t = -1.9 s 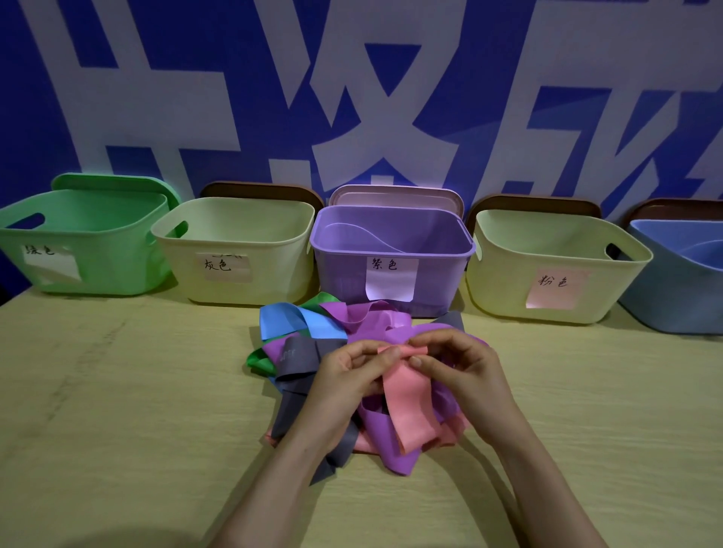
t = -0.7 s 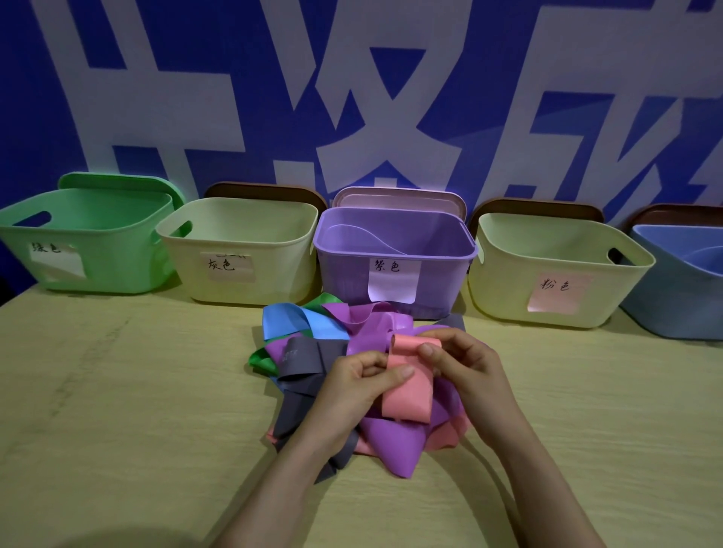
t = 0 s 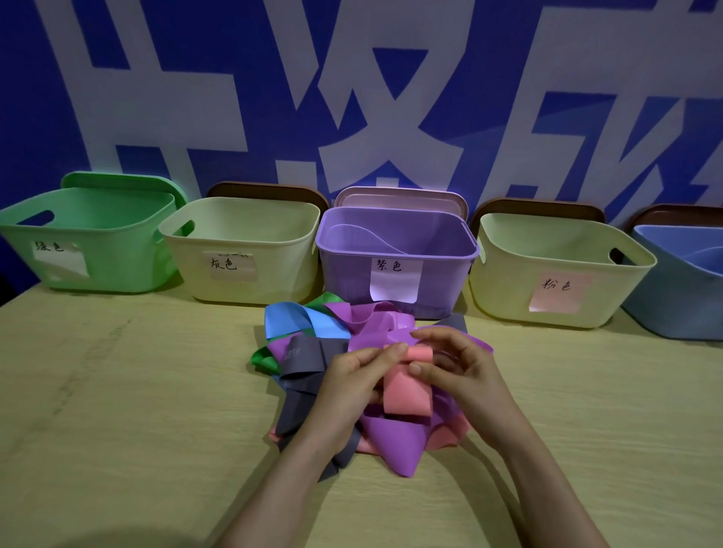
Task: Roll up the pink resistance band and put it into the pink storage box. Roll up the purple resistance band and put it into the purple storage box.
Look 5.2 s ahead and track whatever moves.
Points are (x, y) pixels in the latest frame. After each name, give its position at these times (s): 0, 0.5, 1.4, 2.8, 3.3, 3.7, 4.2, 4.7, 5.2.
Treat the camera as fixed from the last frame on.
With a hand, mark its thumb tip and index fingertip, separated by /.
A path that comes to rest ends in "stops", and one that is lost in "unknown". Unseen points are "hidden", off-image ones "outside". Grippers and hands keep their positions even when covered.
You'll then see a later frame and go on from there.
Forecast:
pink resistance band: (408, 381) (401, 367) (411, 358) (472, 261) (562, 155) (539, 212) (509, 255) (498, 272) (498, 270)
left hand: (403, 347)/(412, 353) (401, 359)/(403, 344) (410, 361)/(410, 353) (447, 286)/(451, 271) (537, 194)/(533, 193) (520, 234)/(529, 234) (511, 243)/(505, 262) (509, 236)/(501, 269) (522, 211)/(497, 242)
right hand: (409, 373)/(413, 342) (410, 369)/(407, 353) (417, 370)/(423, 351) (467, 282)/(479, 266) (553, 170)/(557, 158) (536, 226)/(534, 223) (503, 273)/(507, 265) (483, 269)/(480, 266) (515, 241)/(513, 248)

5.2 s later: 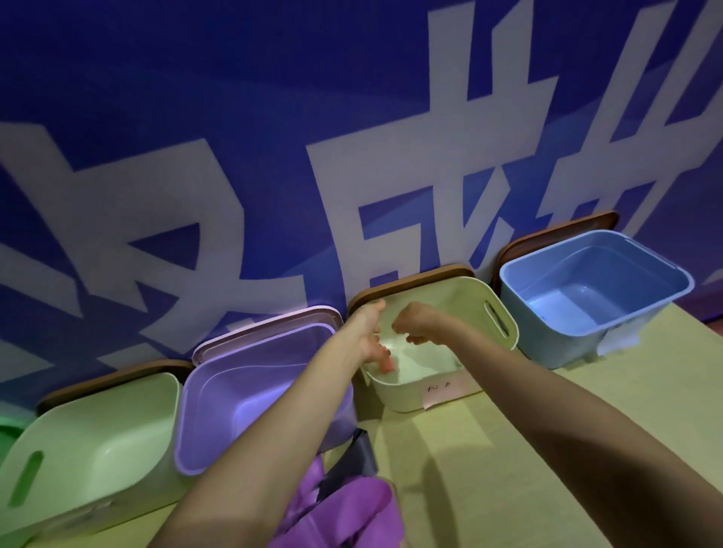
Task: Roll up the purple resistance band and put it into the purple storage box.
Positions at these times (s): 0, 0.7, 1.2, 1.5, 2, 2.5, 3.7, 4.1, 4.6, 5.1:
purple resistance band: (348, 515) (348, 515) (331, 490) (328, 507) (345, 484) (303, 514) (321, 440) (274, 471) (292, 451) (306, 465)
left hand: (388, 303)/(379, 328) outside outside/(247, 544) outside outside outside outside outside outside outside/(168, 543)
right hand: (395, 327)/(396, 330) outside/(306, 532) outside/(304, 509) outside outside outside outside outside (341, 526)/(314, 515) outside

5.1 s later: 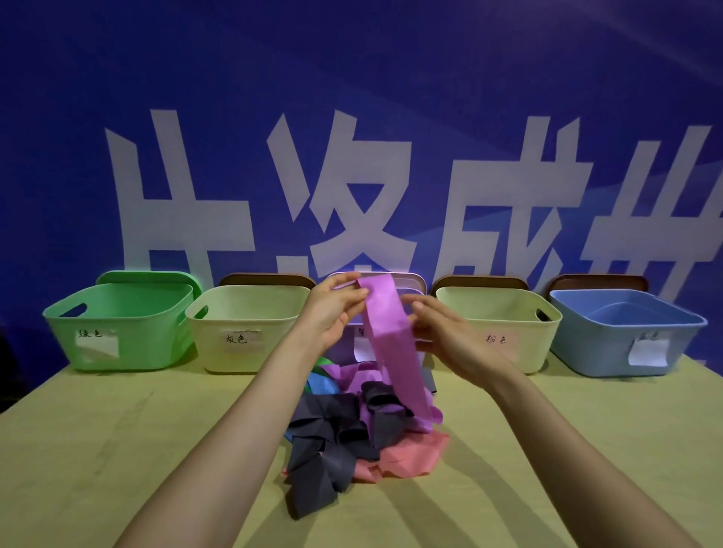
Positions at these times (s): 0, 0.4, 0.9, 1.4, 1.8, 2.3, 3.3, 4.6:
purple resistance band: (395, 345) (425, 317) (394, 324) (403, 307) (414, 328) (395, 494) (420, 424) (403, 545)
left hand: (365, 294)/(362, 275) (395, 265)/(390, 247) (393, 251)/(394, 243) (394, 349)/(400, 336) (401, 329)/(402, 331) (382, 451)/(380, 455) (414, 381)/(398, 385) (405, 505)/(386, 516)
right hand: (408, 307)/(392, 305) (409, 250)/(409, 235) (406, 246)/(409, 251) (429, 211)/(426, 214) (426, 245)/(420, 247) (398, 383)/(394, 379) (409, 300)/(413, 301) (395, 412)/(392, 402)

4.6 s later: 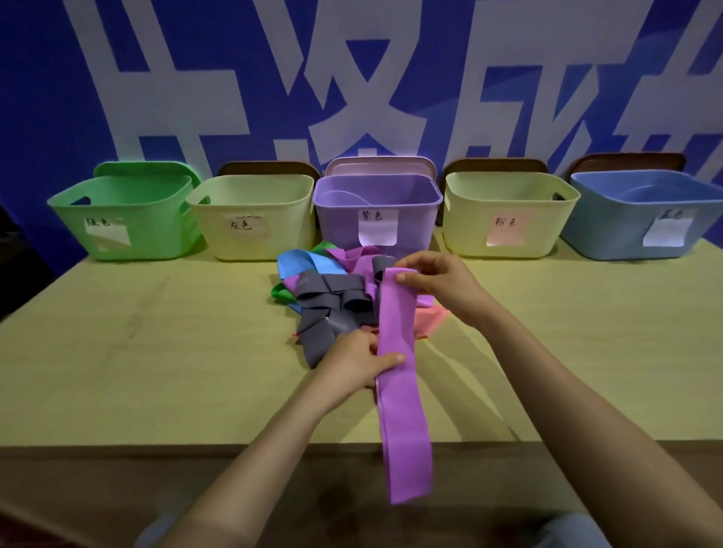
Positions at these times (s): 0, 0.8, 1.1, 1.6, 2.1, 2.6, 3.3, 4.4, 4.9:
purple resistance band: (401, 384) (399, 361) (396, 357) (396, 353) (396, 349) (398, 350) (401, 346) (405, 345) (409, 344)
left hand: (404, 356)/(387, 365) (398, 275)/(400, 279) (392, 278)/(393, 279) (395, 283)/(397, 278) (395, 275)/(399, 278) (395, 283)/(397, 278) (403, 291)/(410, 287) (399, 277)/(402, 287) (401, 284)/(399, 285)

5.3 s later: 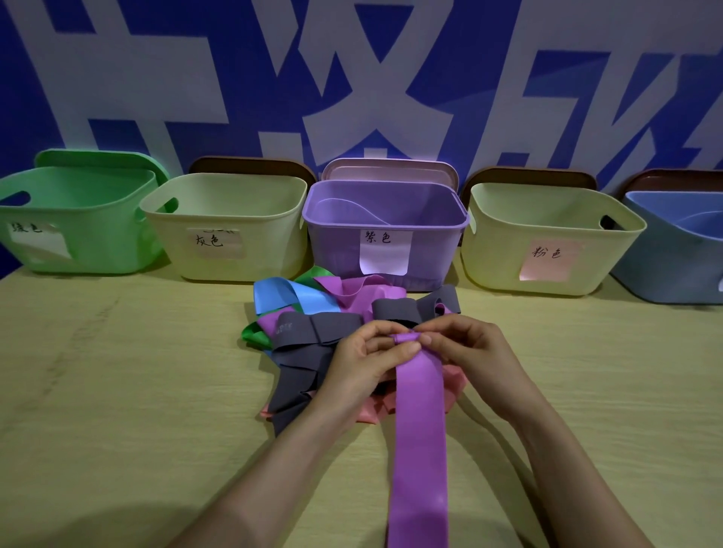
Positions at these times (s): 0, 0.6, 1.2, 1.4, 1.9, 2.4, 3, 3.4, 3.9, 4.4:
purple resistance band: (419, 433) (423, 434) (430, 433) (428, 431) (429, 430) (427, 427) (418, 416) (418, 399) (416, 375) (411, 376)
left hand: (418, 346)/(414, 335) (419, 340)/(419, 345) (412, 345)/(410, 332) (415, 349)/(411, 333) (421, 352)/(423, 345) (412, 335)/(412, 335) (414, 344)/(411, 321) (410, 339)/(418, 324) (412, 308)/(418, 305) (404, 330)/(402, 306)
right hand: (421, 339)/(416, 334) (419, 352)/(420, 337) (422, 347)/(418, 333) (424, 334)/(415, 339) (426, 348)/(422, 329) (417, 351)/(414, 327) (422, 332)/(421, 331) (423, 339)/(425, 319) (418, 326)/(423, 304) (416, 315)/(407, 310)

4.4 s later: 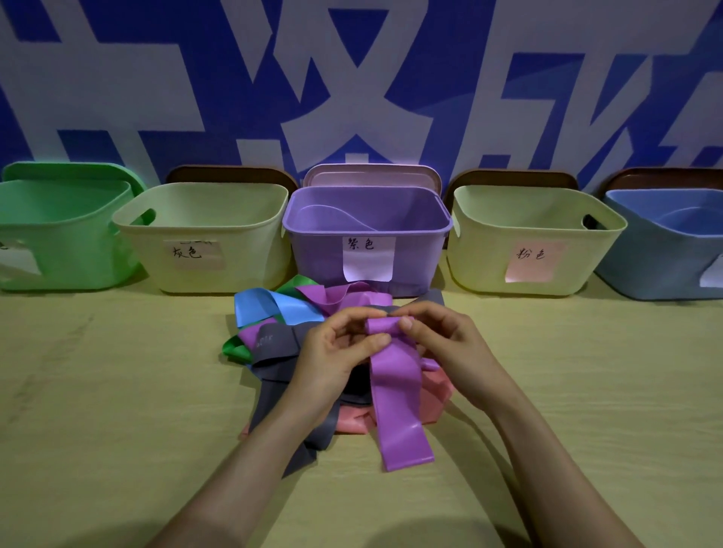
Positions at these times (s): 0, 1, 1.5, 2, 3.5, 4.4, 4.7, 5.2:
purple resistance band: (396, 386) (397, 376) (388, 366) (401, 359) (384, 348) (392, 340) (390, 341) (387, 334)
left hand: (388, 339)/(385, 315) (385, 328)/(384, 312) (381, 332)/(376, 310) (400, 341)/(391, 323) (384, 335)/(385, 297) (384, 338)/(383, 320) (385, 330)/(379, 326) (380, 337)/(375, 307)
right hand: (399, 323)/(390, 318) (395, 341)/(398, 318) (393, 342)/(391, 310) (413, 317)/(407, 316) (400, 324)/(389, 320) (397, 332)/(394, 310) (392, 342)/(392, 315) (388, 346)/(389, 318)

